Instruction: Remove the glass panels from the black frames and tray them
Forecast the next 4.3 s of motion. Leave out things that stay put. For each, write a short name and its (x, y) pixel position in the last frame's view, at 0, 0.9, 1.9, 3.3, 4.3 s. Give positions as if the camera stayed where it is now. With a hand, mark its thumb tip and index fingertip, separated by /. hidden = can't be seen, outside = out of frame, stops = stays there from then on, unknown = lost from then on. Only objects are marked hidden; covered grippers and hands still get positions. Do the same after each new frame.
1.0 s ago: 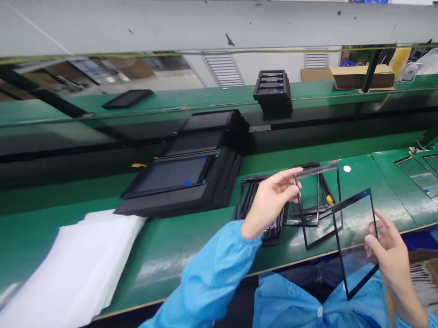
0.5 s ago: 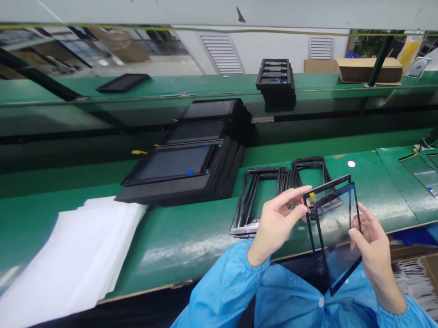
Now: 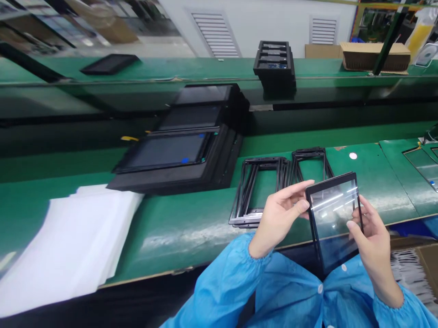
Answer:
black-bordered glass panel: (337, 225) (336, 222) (333, 238) (324, 228) (324, 242)
black plastic frame: (334, 220) (334, 219) (333, 237) (324, 228) (324, 242)
left hand: (313, 201)/(313, 182) (314, 198)/(313, 180) (307, 212)/(308, 199) (298, 206)/(301, 196) (310, 210)/(316, 213)
right hand: (348, 220)/(357, 198) (348, 220)/(357, 197) (360, 199)/(352, 198) (359, 210)/(356, 204) (353, 198)/(337, 205)

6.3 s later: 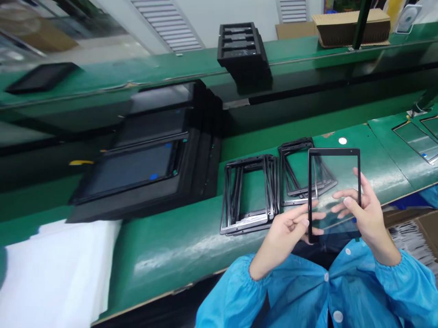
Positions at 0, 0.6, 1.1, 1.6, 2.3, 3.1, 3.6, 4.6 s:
black-bordered glass panel: (335, 194) (338, 193) (340, 188) (331, 200) (337, 195) (341, 216) (335, 222) (319, 247)
black plastic frame: (335, 194) (338, 193) (340, 188) (329, 200) (337, 195) (341, 215) (335, 222) (319, 247)
left hand: (312, 216)/(317, 201) (318, 228)/(321, 198) (321, 226)/(324, 199) (316, 228)/(312, 190) (296, 218)/(304, 205) (289, 217)/(300, 207) (302, 219)/(311, 205) (289, 221)/(297, 211)
right hand: (343, 196)/(355, 169) (346, 193)/(360, 167) (346, 191)/(361, 166) (339, 199)/(347, 169) (344, 204)/(344, 196) (344, 224)/(345, 211) (334, 238)/(331, 222) (340, 204)/(335, 194)

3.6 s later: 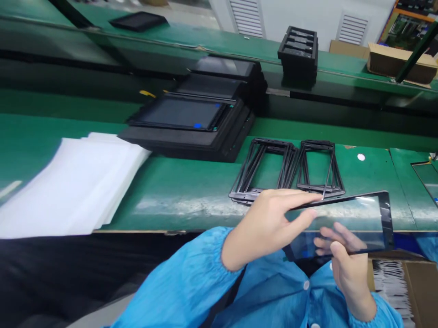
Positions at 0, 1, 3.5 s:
black-bordered glass panel: (339, 226) (318, 243) (204, 94)
black plastic frame: (339, 226) (318, 243) (204, 94)
left hand: (314, 209)/(325, 201) (302, 207)/(306, 203) (222, 87)/(218, 92)
right hand: (331, 242)/(330, 228) (350, 210)/(346, 201) (359, 202)/(357, 192)

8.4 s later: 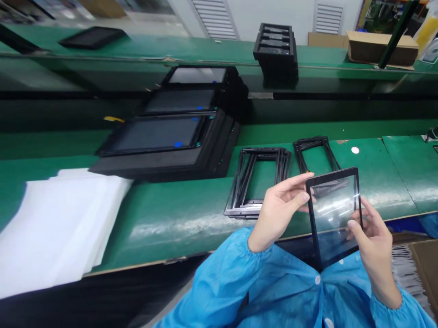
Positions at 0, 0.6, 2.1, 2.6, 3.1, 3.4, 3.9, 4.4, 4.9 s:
black-bordered glass panel: (335, 219) (336, 217) (330, 222) (330, 225) (339, 234) (324, 239) (334, 238) (337, 231) (339, 237)
black plastic frame: (333, 216) (335, 215) (324, 225) (326, 227) (336, 235) (320, 240) (327, 240) (333, 234) (338, 238)
left hand: (313, 193)/(312, 175) (316, 191)/(313, 175) (309, 205)/(295, 191) (308, 202)/(304, 180) (331, 218)/(344, 211) (324, 207)/(330, 203) (321, 210)/(323, 196) (315, 204)/(309, 195) (330, 217)/(335, 211)
right hand: (350, 219)/(360, 198) (349, 219)/(359, 198) (378, 199)/(367, 212) (369, 210)/(365, 206) (350, 214)/(345, 203) (360, 199)/(346, 201) (360, 200)/(346, 223) (390, 209)/(371, 202) (363, 223)/(360, 217)

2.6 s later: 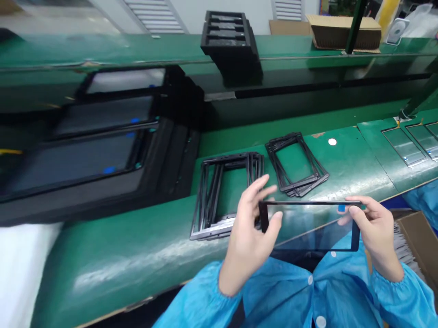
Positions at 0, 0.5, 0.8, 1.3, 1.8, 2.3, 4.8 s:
black-bordered glass panel: (309, 227) (319, 235) (304, 243) (314, 240) (318, 232) (322, 237) hidden
black plastic frame: (309, 227) (319, 235) (304, 243) (314, 240) (318, 232) (322, 237) hidden
left hand: (282, 208)/(276, 185) (309, 220)/(323, 209) (299, 211)/(308, 203) (297, 214)/(300, 197) (289, 209)/(286, 199) (308, 219)/(314, 211) unknown
right hand: (347, 203)/(344, 200) (328, 212)/(323, 200) (337, 194)/(325, 198) (335, 196)/(326, 221) (368, 198)/(351, 193) (344, 217)/(342, 211) unknown

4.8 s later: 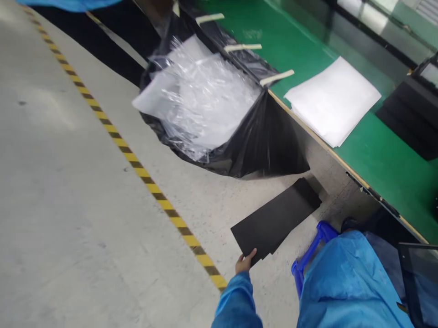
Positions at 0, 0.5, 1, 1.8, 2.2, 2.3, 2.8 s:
long black foam sheet: hidden (156, 270) (315, 211) outside stops

